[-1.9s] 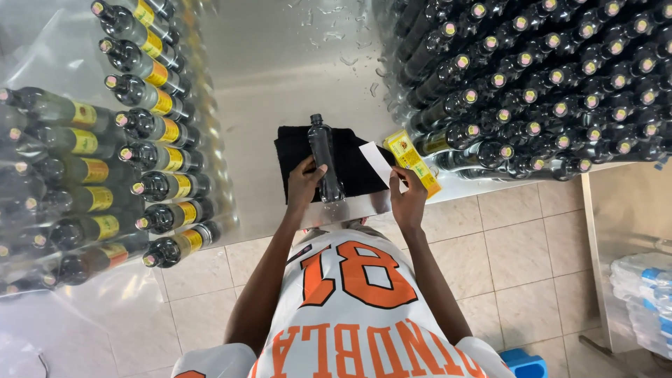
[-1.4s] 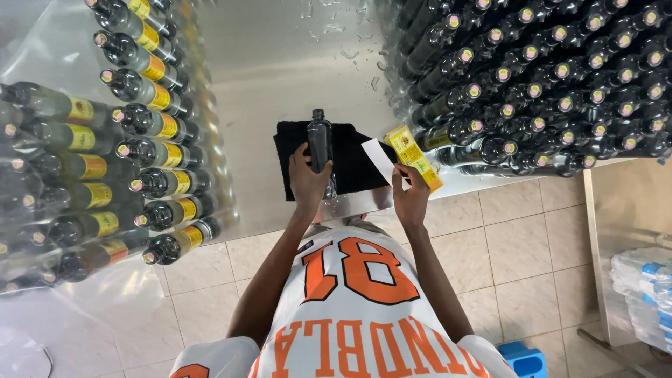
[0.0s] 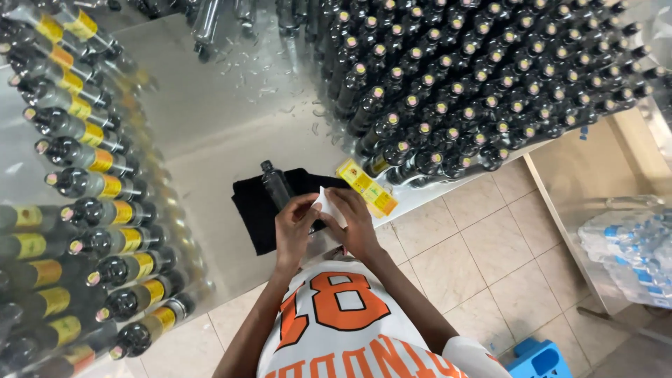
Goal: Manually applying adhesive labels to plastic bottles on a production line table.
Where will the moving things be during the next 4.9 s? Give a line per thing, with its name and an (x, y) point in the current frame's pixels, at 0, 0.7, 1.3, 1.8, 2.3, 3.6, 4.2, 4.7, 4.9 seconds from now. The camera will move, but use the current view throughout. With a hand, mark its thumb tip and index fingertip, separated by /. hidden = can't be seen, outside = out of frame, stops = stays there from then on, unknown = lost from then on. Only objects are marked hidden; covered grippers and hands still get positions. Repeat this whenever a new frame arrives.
yellow adhesive label: (330, 207) (317, 211) (324, 227) (331, 222) (309, 219) (309, 214) (278, 200) (289, 205) (288, 206)
left hand: (318, 203)/(317, 194) (293, 207)/(292, 198) (314, 217)/(306, 199) (316, 229)/(323, 213) (226, 239)/(239, 228) (147, 290)/(148, 274) (267, 216)/(267, 204) (277, 210)/(279, 212) (277, 209)/(276, 215)
right hand: (321, 213)/(326, 192) (335, 203)/(334, 203) (335, 218)/(332, 215) (320, 231)/(315, 224) (335, 219)/(332, 215) (323, 211)/(319, 205) (300, 224)/(295, 230) (299, 199)/(305, 200) (296, 198)/(304, 199)

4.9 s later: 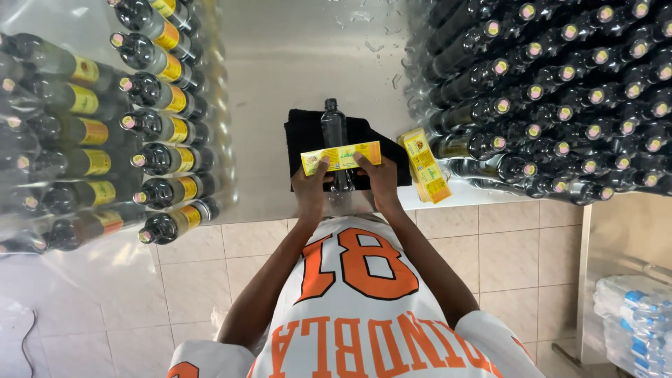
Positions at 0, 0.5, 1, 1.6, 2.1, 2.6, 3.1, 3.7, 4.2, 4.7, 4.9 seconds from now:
clear plastic bottle with black cap: (336, 141) (336, 141) (336, 141) (336, 141) (336, 141) (360, 148) (371, 148) (348, 161) (351, 174) (360, 156) (362, 155)
yellow adhesive label: (340, 158) (341, 143) (341, 144) (340, 145) (338, 147) (358, 152) (378, 167) (366, 185) (362, 180) (365, 167) (366, 167)
left hand: (330, 158)/(325, 163) (329, 142)/(328, 153) (329, 142)/(328, 155) (328, 145)/(327, 156) (328, 145)/(326, 153) (354, 148)/(347, 155) (355, 163)/(355, 157) (325, 158)/(320, 137) (327, 152)/(349, 139) (363, 168)/(346, 126) (364, 168)/(349, 126)
right hand: (352, 153)/(358, 156) (351, 141)/(355, 143) (351, 141)/(355, 145) (350, 142)/(354, 146) (343, 146)/(349, 149) (340, 175)/(343, 163) (343, 181)/(363, 169) (333, 197)/(356, 177) (353, 218)/(347, 190) (348, 201)/(364, 175) (349, 201)/(365, 181)

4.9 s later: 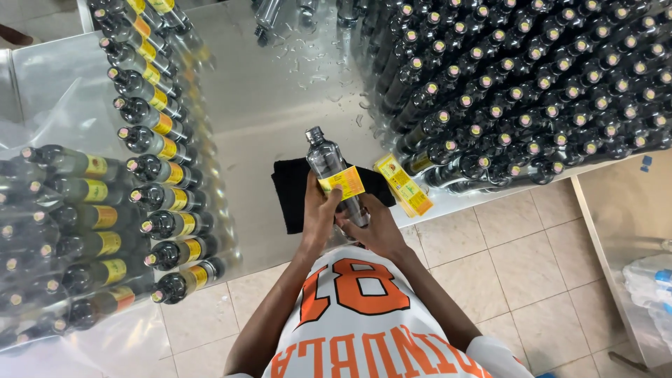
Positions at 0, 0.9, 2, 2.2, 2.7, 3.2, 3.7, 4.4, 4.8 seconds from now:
clear plastic bottle with black cap: (337, 178) (336, 180) (329, 152) (299, 131) (178, 35) (162, 17) stops
clear plastic bottle with black cap: hidden hidden hidden hidden hidden hidden outside (327, 47) (324, 161)
yellow adhesive label: (340, 185) (341, 187) (331, 158) (303, 134) (188, 42) (164, 19) stops
left hand: (343, 191)/(323, 160) (354, 187)/(309, 156) (348, 181)/(339, 157) (322, 153)/(304, 137) (204, 47)/(171, 38) (189, 46)/(171, 52) (237, 31)/(233, 23) (339, 56)/(315, 34) (337, 158)/(319, 152)
right hand: (337, 223)/(348, 204) (339, 220)/(355, 192) (334, 194)/(351, 161) (316, 174)/(341, 135) (322, 158)/(329, 138) (319, 155)/(319, 140) (325, 159)/(324, 151) (355, 178)/(359, 164) (324, 187)/(339, 161)

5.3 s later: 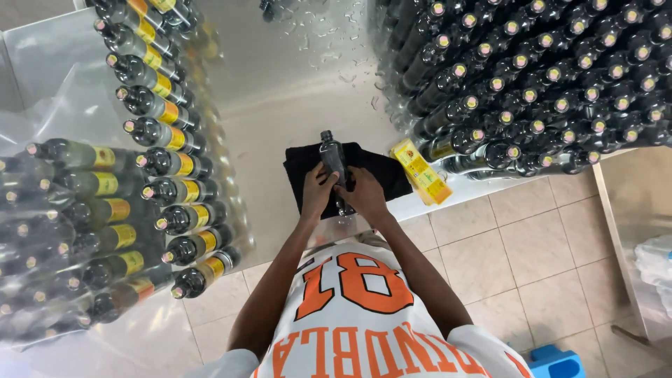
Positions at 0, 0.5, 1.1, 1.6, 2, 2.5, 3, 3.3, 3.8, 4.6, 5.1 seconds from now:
yellow adhesive label: hidden hidden (428, 177) (372, 182) (362, 202) (326, 210) (280, 222) (305, 224) (314, 200) (318, 195) (365, 179)
white label backing paper: hidden hidden hidden hidden hidden hidden hidden hidden hidden (228, 213) (143, 224)
left hand: (341, 171)/(323, 163) (332, 175)/(319, 169) (326, 183)/(312, 171) (355, 180)/(352, 170) (347, 189)/(345, 177) (310, 200)/(304, 187) (260, 227)/(247, 216) (293, 224)/(273, 206) (311, 220)/(311, 201) (179, 216)/(206, 208) (118, 260)/(120, 254)
right hand: (334, 188)/(347, 169) (387, 171)/(390, 160) (417, 173)/(414, 170) (370, 187)/(374, 168) (353, 184)/(354, 178) (330, 199)/(333, 190) (314, 217)/(317, 219) (313, 208)/(307, 197) (337, 184)/(337, 182) (365, 182)/(363, 178) (387, 174)/(382, 173)

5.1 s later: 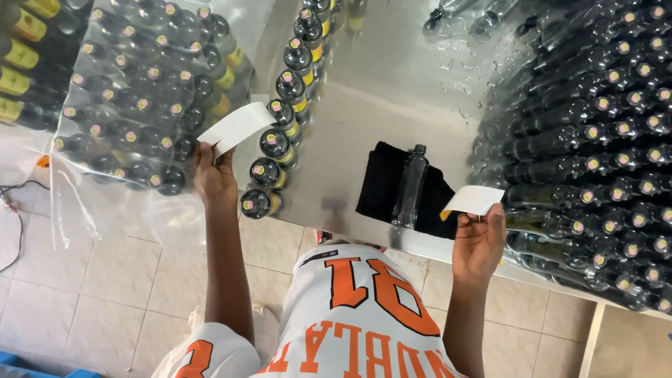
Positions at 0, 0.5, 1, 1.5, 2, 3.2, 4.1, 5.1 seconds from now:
yellow adhesive label: (471, 201) (479, 204) (464, 208) (447, 196) (416, 203) (425, 186) (424, 187) (418, 185)
left hand: (200, 144)/(202, 140) (220, 178)/(223, 174) (433, 226)/(433, 202) (438, 197)/(431, 185) (413, 200)/(403, 198) (422, 182)/(413, 188) (421, 184)/(411, 189) (413, 185)/(403, 188)
right hand: (497, 207)/(492, 204) (505, 211)/(499, 209) (491, 210)/(484, 207) (476, 230)/(454, 217) (430, 205)/(427, 209) (434, 184)/(435, 188) (434, 185)/(433, 189) (425, 186)/(429, 190)

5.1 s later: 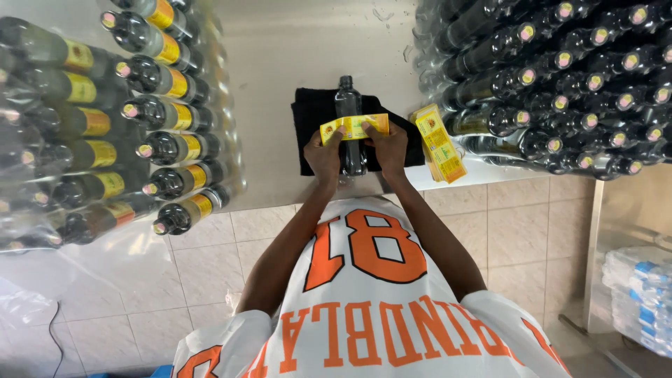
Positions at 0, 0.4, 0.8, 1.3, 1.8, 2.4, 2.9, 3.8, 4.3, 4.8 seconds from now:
clear plastic bottle with black cap: (351, 126) (351, 126) (372, 120) (388, 120) (377, 146) (359, 146) (365, 152) (389, 132) (394, 134) (403, 139)
yellow adhesive label: (355, 127) (359, 127) (377, 132) (384, 145) (386, 178) (374, 181) (378, 160) (393, 153) (398, 154) (410, 155)
left hand: (349, 129)/(341, 136) (347, 126)/(342, 129) (363, 136)/(354, 129) (361, 163)/(357, 153) (352, 158)/(365, 143) (327, 143)/(343, 117) (362, 155)/(352, 117) (406, 171)/(383, 115) (416, 167)/(406, 125) (419, 147)/(412, 112)
right hand: (362, 126)/(370, 128) (370, 133)/(373, 128) (356, 161)/(363, 135) (362, 162)/(379, 140) (354, 179)/(385, 156) (349, 195)/(374, 162) (362, 200)/(363, 165) (378, 182)/(407, 154) (391, 174)/(432, 144) (400, 175)/(445, 150)

